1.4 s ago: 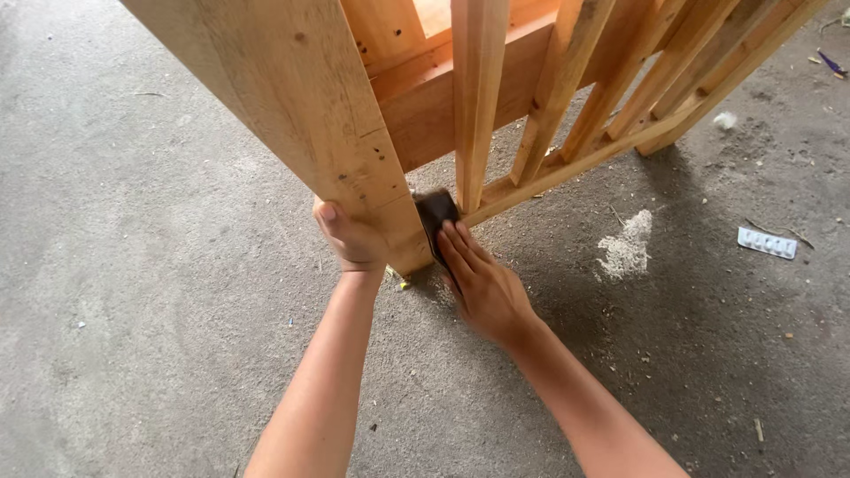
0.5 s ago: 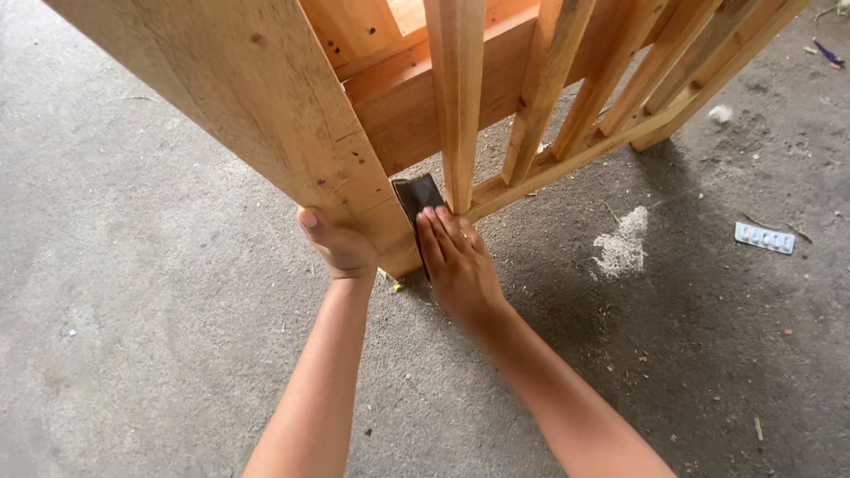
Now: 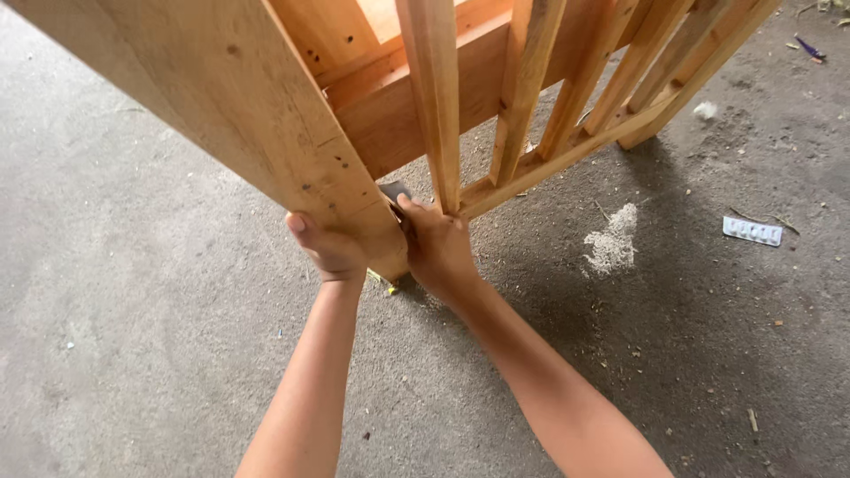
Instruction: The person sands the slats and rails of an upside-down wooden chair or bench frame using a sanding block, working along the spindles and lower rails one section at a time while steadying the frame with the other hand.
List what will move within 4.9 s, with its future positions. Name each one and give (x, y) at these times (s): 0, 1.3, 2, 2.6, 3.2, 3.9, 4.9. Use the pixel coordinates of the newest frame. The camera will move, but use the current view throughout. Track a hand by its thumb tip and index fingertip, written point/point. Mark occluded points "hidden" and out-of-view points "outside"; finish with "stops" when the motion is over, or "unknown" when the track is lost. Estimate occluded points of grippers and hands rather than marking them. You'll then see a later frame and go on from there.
folded black sandpaper: (396, 200) (383, 209) (403, 191) (444, 211) (437, 184) (365, 185) (405, 185)
left hand: (292, 226)/(310, 180) (274, 236)/(286, 186) (300, 212)/(327, 164) (354, 198)/(375, 174) (331, 169)/(354, 160) (258, 169)/(281, 147) (313, 186)/(340, 171)
right hand: (412, 225)/(403, 196) (384, 214)/(367, 186) (394, 202)/(381, 169) (422, 216)/(419, 200) (446, 180)/(425, 165) (363, 203)/(351, 152) (410, 223)/(390, 158)

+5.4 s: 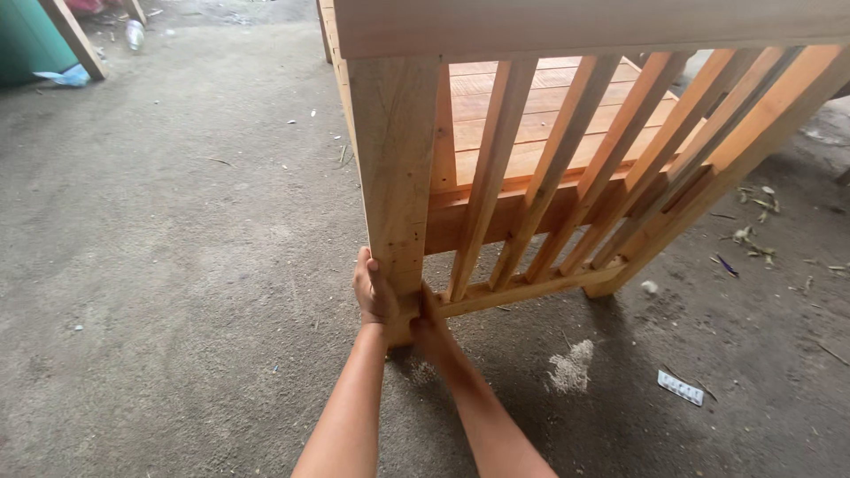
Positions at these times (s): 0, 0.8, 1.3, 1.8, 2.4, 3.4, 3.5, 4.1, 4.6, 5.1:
folded black sandpaper: (421, 303) (405, 299) (404, 298) (402, 308) (408, 301) (484, 290) (470, 282) (468, 314) (503, 223) (476, 240)
left hand: (370, 261)/(383, 255) (361, 271)/(362, 263) (355, 278)/(356, 276) (354, 281)/(355, 282) (365, 271)/(365, 263) (492, 311)/(476, 252) (483, 301)/(461, 252) (465, 295)/(489, 307) (487, 262)/(477, 267) (474, 225)/(483, 244)
right hand: (415, 315)/(414, 259) (407, 327)/(406, 263) (404, 334)/(402, 265) (407, 336)/(407, 274) (413, 334)/(406, 272) (487, 277)/(475, 277) (478, 262)/(468, 265) (495, 281)/(492, 274) (537, 216)/(543, 216) (529, 267)/(521, 211)

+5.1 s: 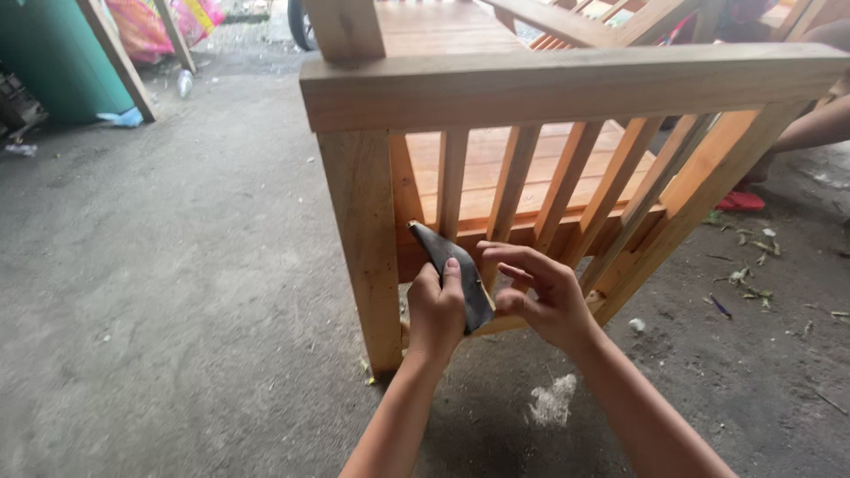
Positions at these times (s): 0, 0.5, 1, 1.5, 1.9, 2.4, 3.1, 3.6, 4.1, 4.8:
folded black sandpaper: (453, 275) (444, 163) (444, 164) (447, 173) (442, 166) (444, 186) (427, 233) (454, 248) (486, 208) (473, 170)
left hand: (450, 262)/(460, 279) (448, 184)/(430, 143) (447, 186)/(452, 147) (456, 165)/(455, 148) (448, 171)/(449, 153) (443, 177)/(430, 142) (413, 207)/(416, 202) (417, 219)/(450, 220) (453, 169)/(445, 159) (448, 182)/(450, 155)
right hand: (489, 301)/(484, 251) (497, 234)/(485, 216) (489, 190)/(535, 171) (490, 188)/(514, 197) (490, 184)/(516, 184) (487, 185)/(510, 193) (488, 187)/(507, 190) (442, 331)/(448, 225) (490, 222)/(481, 207) (465, 197)/(479, 138)

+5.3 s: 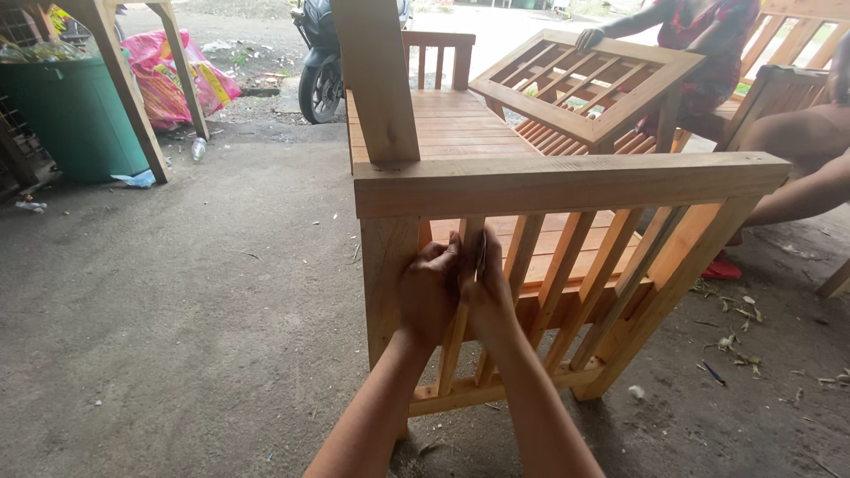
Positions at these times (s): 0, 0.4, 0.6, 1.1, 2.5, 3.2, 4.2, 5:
folded black sandpaper: (481, 258) (478, 249) (472, 299) (476, 289) (487, 270) (485, 267) (486, 253) (473, 278)
left hand: (457, 255)/(461, 238) (456, 261)/(460, 236) (460, 259)/(460, 242) (456, 255)/(461, 241) (428, 326)/(442, 292) (442, 311)/(455, 287) (461, 306)/(453, 260) (435, 312)/(445, 249)
right hand: (469, 268)/(481, 215) (470, 283)/(469, 230) (461, 294)/(463, 249) (460, 289)/(462, 246) (479, 257)/(477, 233) (481, 277)/(487, 228) (477, 273)/(490, 218) (474, 303)/(494, 240)

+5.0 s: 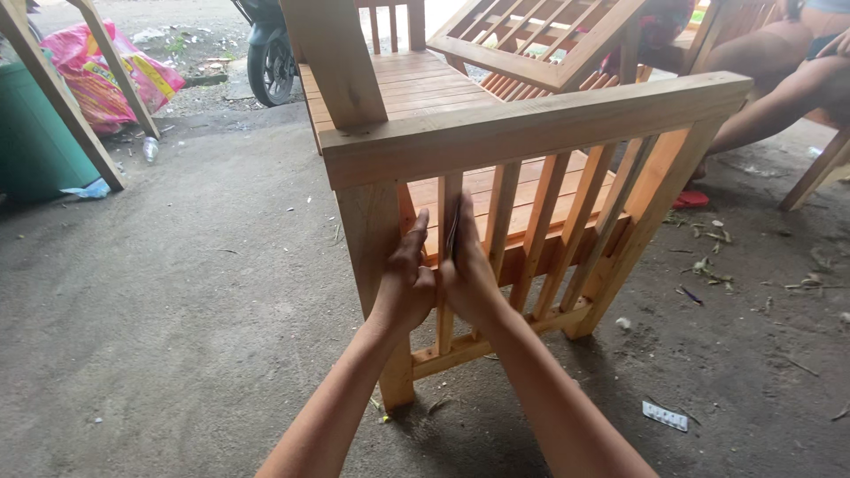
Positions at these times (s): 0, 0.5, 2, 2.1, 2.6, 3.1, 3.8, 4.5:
folded black sandpaper: (453, 232) (502, 280) (445, 232) (447, 226) (437, 231) (434, 200) (421, 221) (430, 217)
left hand: (420, 270)/(422, 206) (466, 297)/(473, 238) (472, 258)/(428, 208) (481, 241)/(425, 203) (450, 244)/(431, 204) (442, 209)/(426, 162) (440, 242)/(406, 199) (442, 241)/(408, 180)
right hand: (457, 256)/(468, 190) (520, 279)/(503, 244) (483, 193)/(556, 163) (478, 197)/(560, 165) (480, 196)/(563, 163) (473, 198)/(557, 166) (465, 197)/(548, 167) (464, 198)/(548, 166)

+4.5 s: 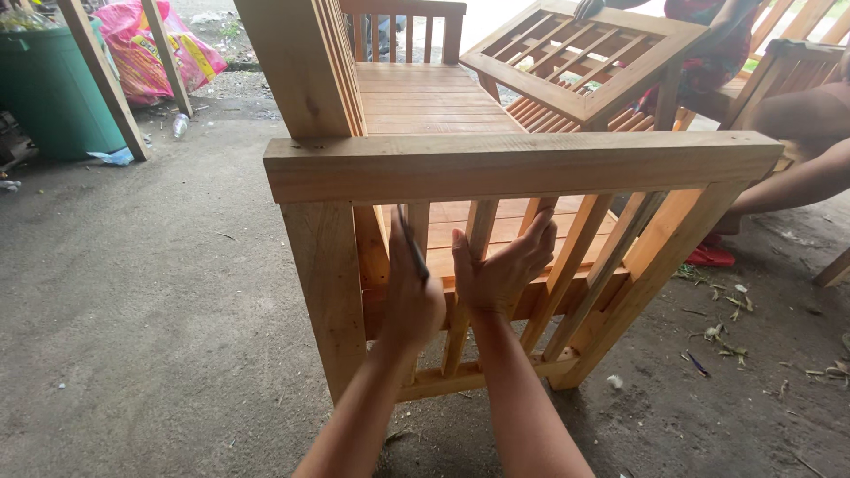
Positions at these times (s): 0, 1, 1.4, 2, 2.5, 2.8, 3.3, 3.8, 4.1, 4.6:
folded black sandpaper: (413, 247) (411, 243) (407, 253) (410, 276) (408, 275) (406, 251) (410, 263) (414, 283) (416, 243) (415, 255)
left hand: (422, 274)/(394, 204) (447, 258)/(395, 208) (423, 278)/(390, 214) (442, 298)/(394, 253) (443, 287)/(403, 235) (418, 251)/(399, 214) (418, 282)/(402, 225) (432, 323)/(400, 252) (421, 276)/(400, 207) (420, 268)/(396, 197)

